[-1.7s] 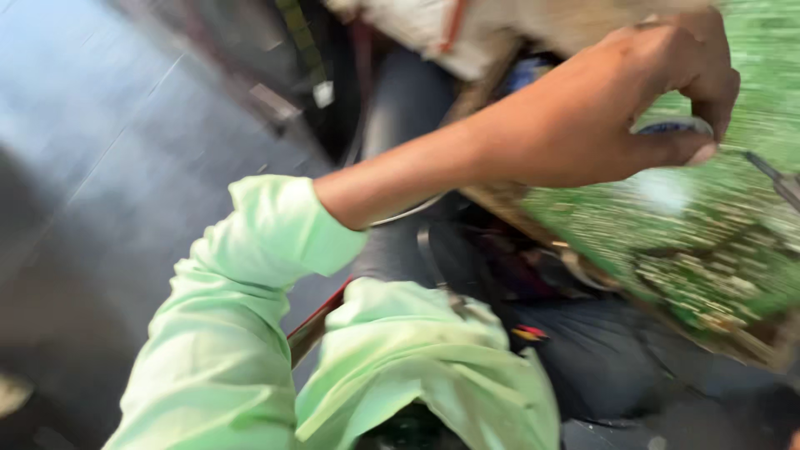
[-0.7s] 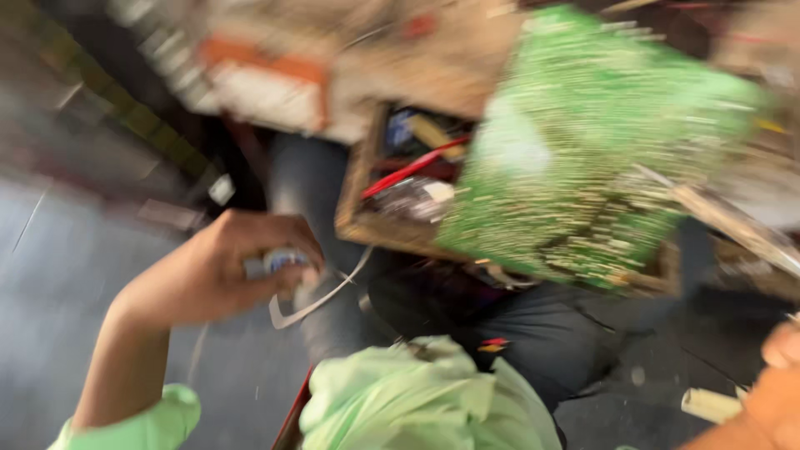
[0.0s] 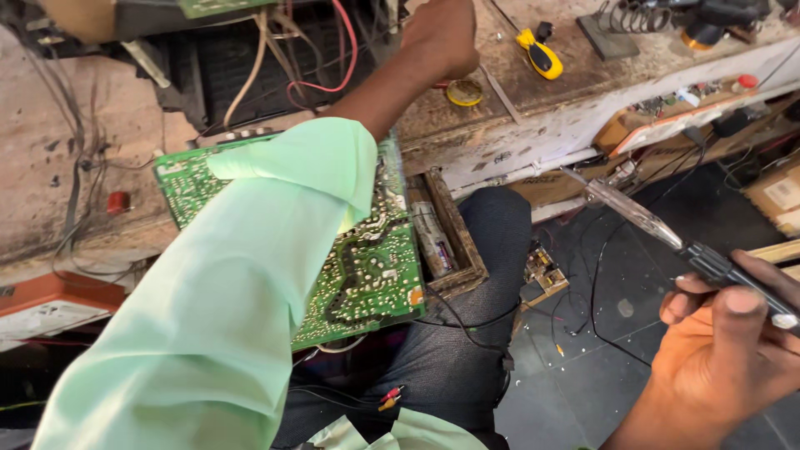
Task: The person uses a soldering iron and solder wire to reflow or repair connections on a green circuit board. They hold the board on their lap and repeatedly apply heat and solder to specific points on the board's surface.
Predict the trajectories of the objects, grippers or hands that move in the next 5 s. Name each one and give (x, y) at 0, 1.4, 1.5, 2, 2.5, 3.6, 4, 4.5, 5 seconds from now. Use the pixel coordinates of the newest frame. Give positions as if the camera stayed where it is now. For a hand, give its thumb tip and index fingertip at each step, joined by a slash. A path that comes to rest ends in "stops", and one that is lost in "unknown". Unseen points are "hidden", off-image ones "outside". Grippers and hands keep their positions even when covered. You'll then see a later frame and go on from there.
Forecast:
black-handled soldering iron: (688, 252) (660, 250) (657, 249) (526, 232) (458, 224) (453, 210) (447, 202) (442, 201) (444, 195)
small blue spool of solder wire: hidden hidden hidden (342, 147) (337, 157) (335, 158) (337, 156) (336, 157) (343, 163)
left hand: (457, 56)/(455, 49) (454, 71)/(457, 52) (461, 55)/(460, 41) (367, 139)/(357, 137) (352, 150)/(345, 138) (352, 150)/(346, 140) (352, 150)/(346, 142) (353, 153)/(347, 144) (358, 169)/(344, 150)
right hand: (732, 306)/(730, 284) (696, 286)/(698, 270) (694, 287)/(695, 271) (556, 261)/(565, 237) (467, 242)/(482, 220) (467, 233)/(480, 202) (454, 228)/(466, 192) (446, 222)/(460, 187) (449, 220)/(465, 181)

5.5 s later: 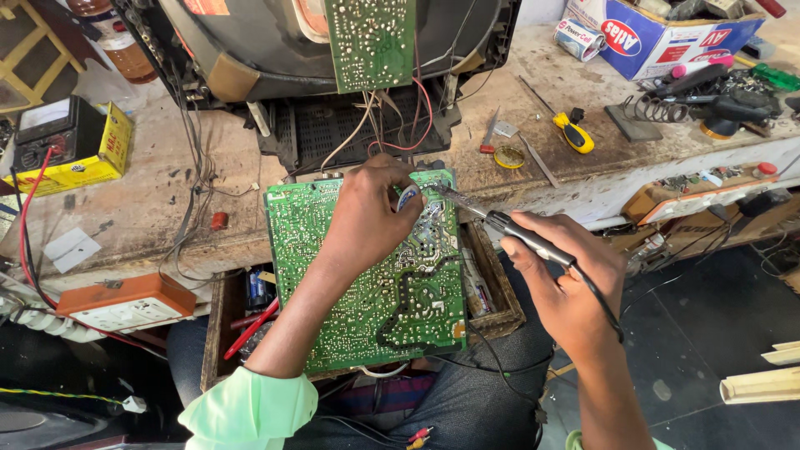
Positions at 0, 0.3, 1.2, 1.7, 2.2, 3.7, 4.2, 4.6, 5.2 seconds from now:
black-handled soldering iron: (500, 221) (513, 213) (485, 227) (488, 226) (500, 228) (537, 246) (555, 254) (530, 238) (526, 234)
small blue spool of solder wire: (409, 198) (407, 199) (406, 189) (409, 192) (410, 203) (212, 352) (426, 202) (430, 196) (429, 196)
left hand: (417, 198)/(412, 188) (418, 200)/(412, 189) (416, 189)/(410, 179) (418, 194)/(413, 179) (422, 202)/(418, 193) (235, 340)/(232, 330) (436, 195)/(430, 192) (436, 188)/(434, 189) (435, 188)/(433, 189)
right hand: (505, 244)/(518, 212) (523, 233)/(530, 205) (485, 246)/(508, 220) (485, 242)/(510, 218) (507, 246)/(524, 219) (566, 267)/(582, 252) (572, 270)/(590, 251) (539, 255)/(558, 233) (533, 254)/(552, 233)

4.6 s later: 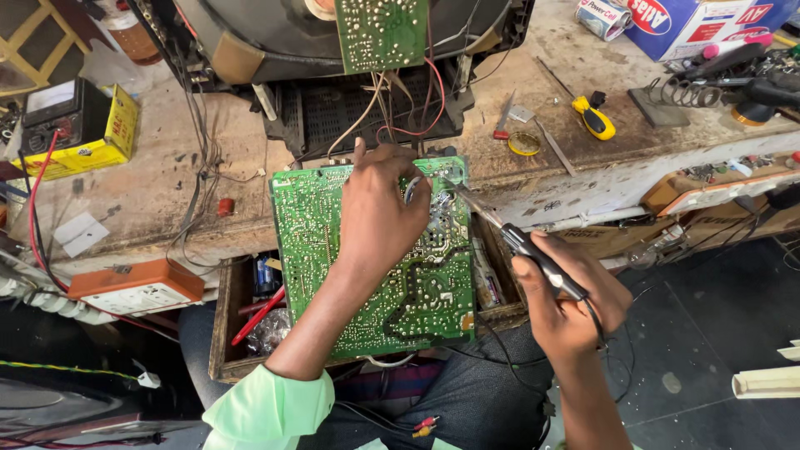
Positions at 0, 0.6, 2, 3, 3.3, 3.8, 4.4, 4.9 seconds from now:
black-handled soldering iron: (514, 236) (510, 231) (500, 210) (494, 214) (481, 222) (499, 188) (523, 197) (549, 204)
right hand: (522, 255)/(543, 231) (517, 253)/(537, 230) (504, 227)/(524, 198) (492, 225)/(523, 209) (476, 236)/(504, 209) (504, 202)/(522, 169) (538, 211)/(550, 184) (569, 219)/(581, 196)

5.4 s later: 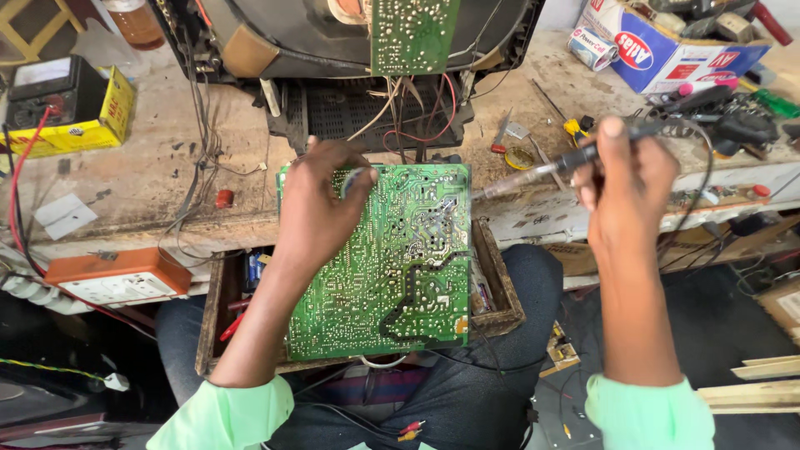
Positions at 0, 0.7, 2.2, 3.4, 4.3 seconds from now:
black-handled soldering iron: (572, 160) (519, 100) (569, 166) (510, 242) (502, 241)
small blue spool of solder wire: (352, 181) (247, 184) (384, 201) (408, 199) (406, 199)
left hand: (368, 174)/(364, 169) (261, 166)/(262, 169) (395, 191)/(390, 190) (417, 191)/(415, 195) (414, 189)/(410, 190)
right hand: (614, 126)/(597, 149) (539, 50)/(537, 79) (606, 155)/(596, 160) (524, 263)/(534, 244) (507, 263)/(522, 234)

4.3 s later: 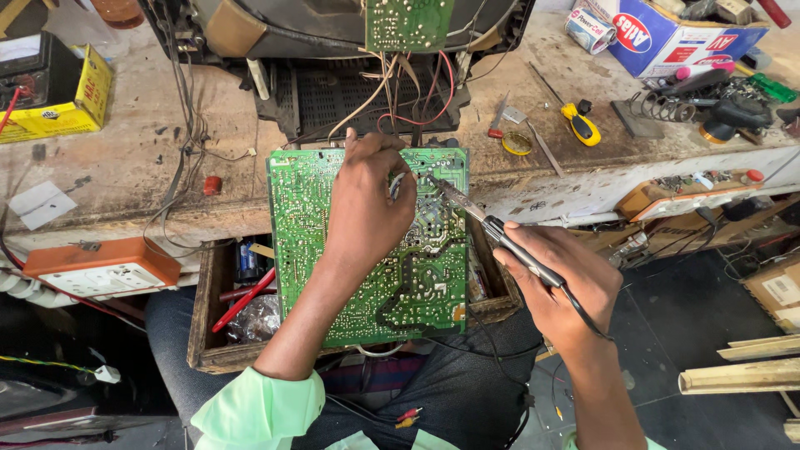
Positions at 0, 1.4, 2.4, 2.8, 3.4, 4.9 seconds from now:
black-handled soldering iron: (495, 228) (494, 214) (505, 216) (511, 209) (510, 207) (399, 284)
small blue spool of solder wire: (396, 185) (395, 182) (397, 186) (397, 185) (399, 188) (139, 392)
left hand: (405, 175)/(401, 176) (406, 173)/(400, 175) (407, 178)/(404, 179) (408, 178)/(406, 178) (413, 184)/(412, 182) (151, 376)/(146, 373)
right hand: (500, 249)/(515, 220) (498, 234)/(516, 202) (513, 240)/(528, 207) (525, 226)/(539, 202) (525, 225)/(539, 202) (419, 285)/(427, 267)

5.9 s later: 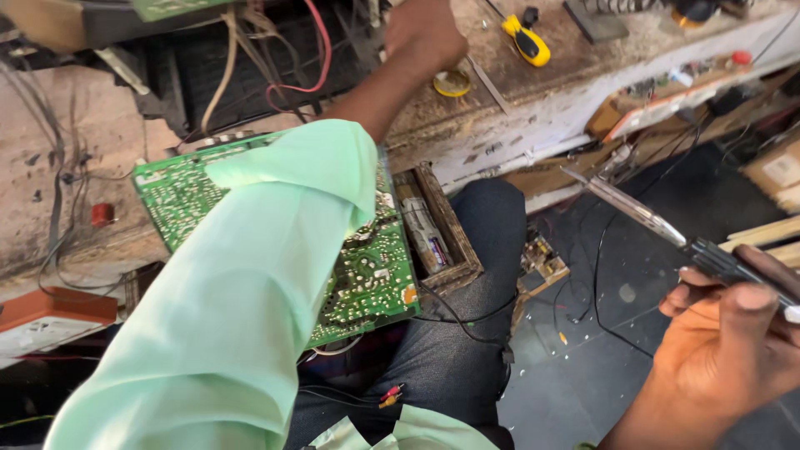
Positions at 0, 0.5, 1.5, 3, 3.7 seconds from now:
black-handled soldering iron: (700, 254) (680, 253) (621, 255) (415, 229) (398, 228)
small blue spool of solder wire: hidden hidden (389, 122) (294, 165) (291, 169)
left hand: (450, 46)/(438, 27) (451, 62)/(436, 24) (404, 125)/(396, 113) (303, 161)/(302, 159) (300, 166)/(301, 163)
right hand: (741, 301)/(731, 276) (719, 292)/(717, 274) (656, 295)/(656, 274) (427, 250)/(441, 222) (408, 256)/(421, 222)

